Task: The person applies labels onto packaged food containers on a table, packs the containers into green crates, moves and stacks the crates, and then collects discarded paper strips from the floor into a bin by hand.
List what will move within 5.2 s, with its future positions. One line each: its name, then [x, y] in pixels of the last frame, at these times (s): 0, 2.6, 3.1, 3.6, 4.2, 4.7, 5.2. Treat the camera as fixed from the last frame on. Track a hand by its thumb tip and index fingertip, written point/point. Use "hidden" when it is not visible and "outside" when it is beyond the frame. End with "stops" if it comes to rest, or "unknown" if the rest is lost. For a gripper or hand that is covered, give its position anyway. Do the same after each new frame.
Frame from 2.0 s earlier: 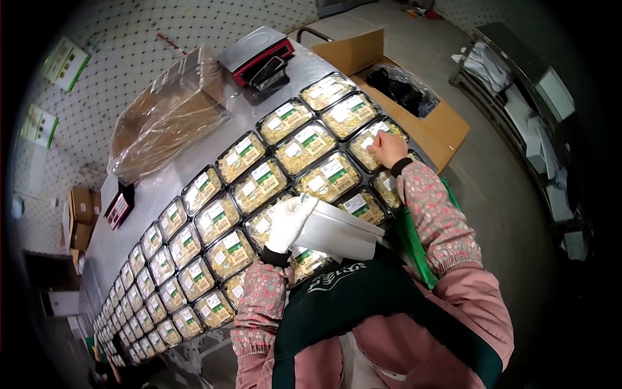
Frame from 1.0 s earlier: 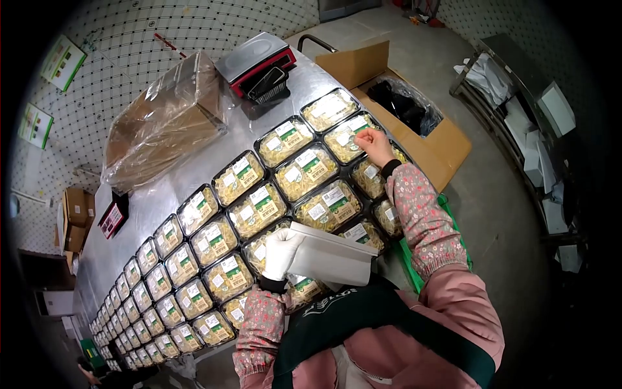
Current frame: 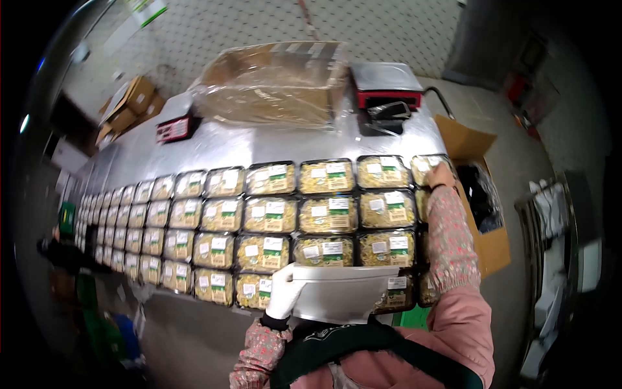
white label backing sheet: [340, 294] [166, 373] [145, 359] [148, 329] [112, 316] [101, 313] [86, 311]
left hand: [312, 274]/[311, 271] [168, 382]/[169, 373] outside [159, 387]/[161, 386] [147, 386]/[150, 386] [114, 373]/[117, 373] [94, 345]/[97, 345]
right hand: [425, 171]/[437, 170] [156, 367]/[158, 367] [135, 355]/[142, 357] [141, 326]/[147, 327] [109, 311]/[111, 313] [98, 308]/[99, 310] [85, 306]/[85, 308]

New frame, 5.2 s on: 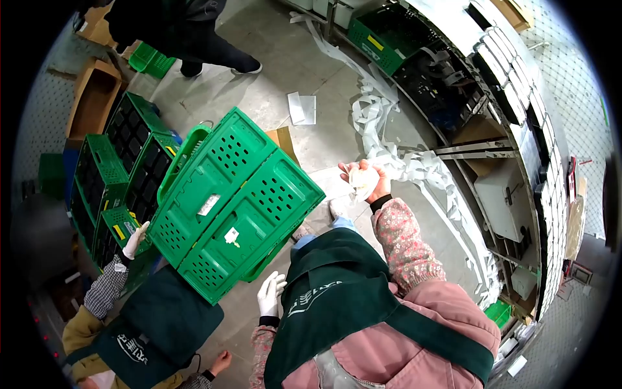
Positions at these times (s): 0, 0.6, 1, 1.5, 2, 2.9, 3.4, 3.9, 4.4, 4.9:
white label backing sheet: [363, 180] [303, 154] hidden hidden hidden hidden hidden hidden hidden hidden
green folding crate: [233, 204] [233, 204] [226, 211] [229, 218] [220, 225] [357, 388] [408, 332] [425, 385] outside outside
left hand: [272, 280]/[275, 273] [293, 291]/[293, 286] [248, 242]/[231, 234] [204, 276]/[188, 281] [192, 289]/[199, 287] [211, 252]/[204, 205] [465, 195]/[456, 183] [467, 355]/[469, 348] [493, 363]/[506, 354] [489, 341]/[493, 334]
right hand: [377, 166]/[369, 169] [302, 143]/[310, 138] [284, 146]/[286, 140] [287, 142]/[290, 139] [255, 150]/[266, 142] [423, 329]/[417, 321] [359, 386]/[363, 383] outside outside outside

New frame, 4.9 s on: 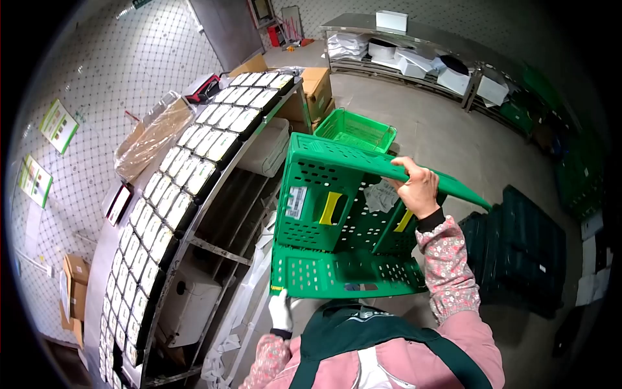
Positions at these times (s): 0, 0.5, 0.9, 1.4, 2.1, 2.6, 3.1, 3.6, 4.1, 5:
green folding crate: [355, 222] [361, 134] [353, 122] [349, 117] [354, 139] [355, 140] [353, 148] stops
packaged food container: hidden hidden hidden hidden hidden hidden [270, 84] [309, 76] [352, 127] [362, 158]
packaged food container: hidden hidden hidden hidden hidden hidden [283, 89] [315, 82] [350, 134] [357, 160]
packaged food container: hidden hidden hidden hidden hidden hidden [254, 86] [257, 86] [266, 90] [333, 121]
packaged food container: hidden hidden hidden hidden hidden hidden [264, 90] [268, 93] [274, 100] [330, 130]
left hand: [285, 290]/[280, 283] [313, 184]/[314, 184] [320, 152]/[319, 152] [321, 139]/[316, 127] [342, 136]/[338, 137] [316, 127]/[315, 129] [258, 95]/[249, 91] [258, 91]/[251, 90] [259, 86]/[258, 90] [338, 122]/[337, 124]
right hand: [393, 173]/[398, 160] [371, 101]/[377, 97] [355, 105]/[357, 103] [353, 111]/[353, 107] [380, 138]/[385, 139] [399, 140]/[406, 141] [280, 77]/[284, 73] [319, 71]/[322, 72] [358, 118]/[360, 120] [364, 143]/[368, 149]

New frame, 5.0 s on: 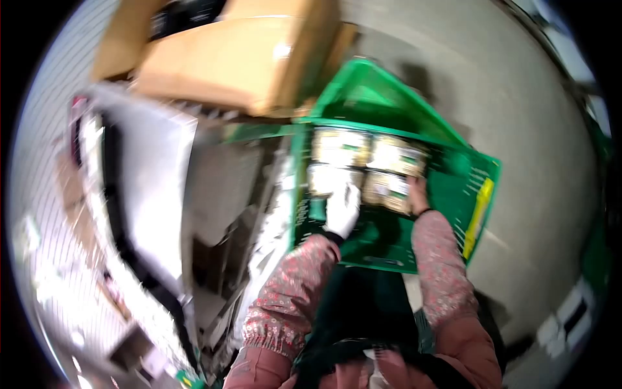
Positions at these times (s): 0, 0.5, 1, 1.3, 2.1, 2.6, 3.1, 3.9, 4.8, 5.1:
packaged food container: [83, 142] [83, 142] [102, 120] [129, 97] [425, 130] [390, 108] stops
packaged food container: [96, 153] [96, 153] [130, 124] [164, 134] [416, 167] [372, 130] stops
packaged food container: [397, 156] hidden hidden hidden [362, 121] stops
packaged food container: [387, 191] [333, 137] stops
packaged food container: [89, 197] [89, 197] [90, 187] [90, 172] [156, 159] [316, 178] [302, 183] hidden hidden [271, 164]
packaged food container: [103, 211] [103, 211] [102, 201] [101, 199] [173, 244] [332, 222] [364, 193] [316, 163] stops
packaged food container: [340, 147] hidden hidden hidden [307, 115] stops
packaged food container: [330, 181] hidden hidden hidden [303, 147] stops
packaged food container: [93, 241] [93, 241] [93, 241] [93, 241] [93, 241] [93, 241] [93, 241] [93, 241] [110, 179] [106, 179]
packaged food container: [123, 250] [123, 250] [123, 250] [123, 250] [123, 250] [123, 250] [123, 250] [123, 250] [137, 193] [125, 194]
packaged food container: [145, 276] [145, 276] [145, 276] [145, 276] [145, 276] [145, 276] [145, 276] [145, 276] [323, 173] [380, 166]
packaged food container: [172, 304] [172, 304] [172, 304] [172, 304] [172, 304] [172, 304] [172, 304] [172, 304] [360, 225] [390, 215]
left hand: [356, 189]/[352, 181] [119, 301]/[109, 293] [99, 198]/[93, 191] [94, 192]/[87, 185] [118, 193]/[117, 197] [293, 191]/[292, 197] [284, 193]/[280, 190] [128, 298]/[121, 296] [111, 195]/[115, 200] [101, 198]/[110, 194]
right hand: [411, 175]/[414, 175] [101, 110]/[110, 74] [100, 104]/[112, 94] [127, 80]/[138, 83] [448, 148]/[456, 150] [373, 201]/[364, 193] [382, 196]/[394, 188] [118, 242]/[119, 218] [375, 194]/[384, 214] [410, 177]/[417, 189]

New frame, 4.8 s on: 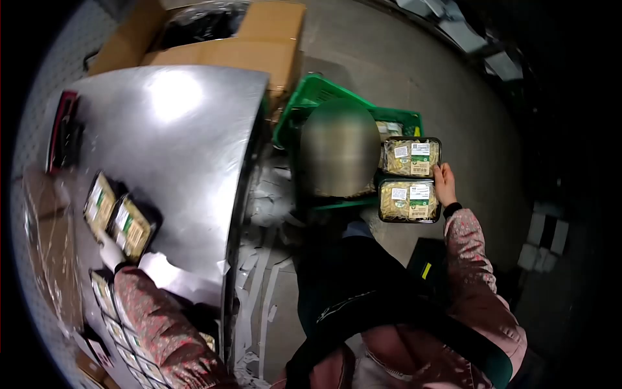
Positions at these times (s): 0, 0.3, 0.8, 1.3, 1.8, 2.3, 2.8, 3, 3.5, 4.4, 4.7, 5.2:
packaged food container: [100, 204] [102, 201] [301, 139] [266, 112] stops
packaged food container: [131, 229] [127, 222] [324, 190] [271, 140] stops
packaged food container: [410, 157] [406, 157] [382, 157] [357, 158] [357, 158] [357, 158] [357, 158] [357, 158] [357, 158] hidden hidden hidden
packaged food container: [408, 199] [405, 198] [385, 168] [349, 134] [310, 119] stops
packaged food container: [109, 341] [109, 341] [109, 341] [109, 341] [109, 341] [109, 341] [78, 262] [94, 239] [164, 163] [305, 130] stops
packaged food container: [140, 366] [140, 366] [140, 366] [140, 366] [140, 366] [140, 366] [99, 278] [118, 254] [201, 208] [298, 142] stops
packaged food container: outside outside outside outside outside [133, 335] [225, 201] [286, 172] [332, 93] stops
packaged food container: outside outside outside outside outside [148, 367] [244, 262] [286, 222] [355, 134] [356, 137] [334, 113] [334, 113]
left hand: [101, 228]/[102, 238] [96, 228]/[104, 225] [289, 149]/[292, 158] [293, 165]/[280, 165] [246, 281]/[236, 273] [120, 319]/[109, 322] [101, 260]/[96, 259] [101, 256]/[106, 265] [134, 212]/[138, 220] [265, 199]/[264, 195] [237, 230]/[232, 226] [161, 341]/[155, 348]
right hand: [435, 165]/[440, 175] [421, 166]/[425, 173] [402, 134]/[402, 138] [365, 131]/[374, 133] [343, 108]/[348, 104] [150, 299]/[154, 287] [258, 194]/[270, 197] [312, 173]/[323, 181] [380, 119]/[390, 121] [363, 143]/[350, 158] [346, 143]/[340, 150] [151, 282]/[147, 266]

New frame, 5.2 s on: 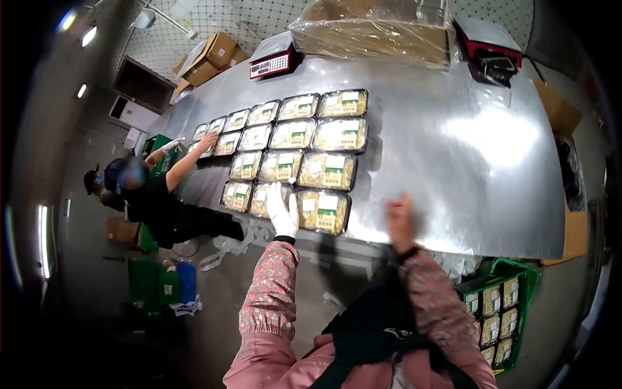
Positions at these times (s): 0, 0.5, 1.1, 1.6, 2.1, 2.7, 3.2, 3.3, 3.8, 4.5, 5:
green folding crate: [491, 321] [491, 321] [491, 321] [491, 321] [491, 321] [491, 321] [491, 321] [504, 311] [496, 324] [527, 271] [521, 292]
packaged food container: [492, 300] [492, 300] [492, 300] [492, 300] [492, 300] [492, 300] [492, 300] [504, 307] [504, 326] [553, 232] [529, 204]
packaged food container: [490, 329] [490, 329] [490, 329] [490, 329] [490, 329] [490, 329] [490, 329] [503, 312] [495, 333] [535, 285] [532, 303]
packaged food container: [484, 321] [484, 321] [484, 321] [484, 321] [484, 321] [484, 321] [484, 321] [485, 322] [473, 347] [513, 318] [519, 325]
packaged food container: [510, 292] [510, 292] [510, 292] [510, 292] [510, 292] [510, 292] [510, 292] [534, 326] [539, 331] [572, 298] [573, 287]
packaged food container: [508, 322] [508, 322] [508, 322] [508, 322] [508, 322] [508, 322] [508, 322] [524, 332] [521, 346] [554, 326] [560, 338]
packaged food container: [343, 103] [336, 97] [417, 119] [517, 265] [482, 289] [497, 288] [497, 288] [495, 295] [481, 312] [481, 299] [469, 317]
packaged food container: [339, 134] [337, 128] [405, 158] [503, 305] [464, 303] [507, 293] [520, 286] [507, 283] [487, 298] [497, 257] [487, 298]
packaged food container: [328, 170] [373, 187] [501, 350] [485, 355] [492, 353] [502, 350] [499, 345] [499, 344] [487, 371] [536, 340] [546, 361]
packaged food container: [322, 211] [367, 232] [468, 361] [464, 370] [497, 358] [526, 280] [526, 280] [525, 279] [519, 285] [526, 217] [496, 218]
left hand: [293, 196]/[278, 183] [352, 115]/[341, 100] [391, 116]/[380, 122] [500, 243]/[493, 239] [474, 275]/[469, 270] [491, 315]/[502, 306] [511, 297]/[517, 292] [509, 277]/[513, 266] [502, 280]/[495, 278] [489, 262]/[484, 267] [463, 343]/[461, 333]
right hand: [393, 206]/[407, 196] [403, 204]/[405, 212] [496, 371]/[488, 377] [483, 373]/[478, 377] [511, 359]/[506, 360] [512, 294]/[513, 291] [517, 328]/[520, 332] [507, 350]/[507, 359] [502, 386]/[499, 386] [576, 319]/[575, 318] [588, 265]/[591, 257]

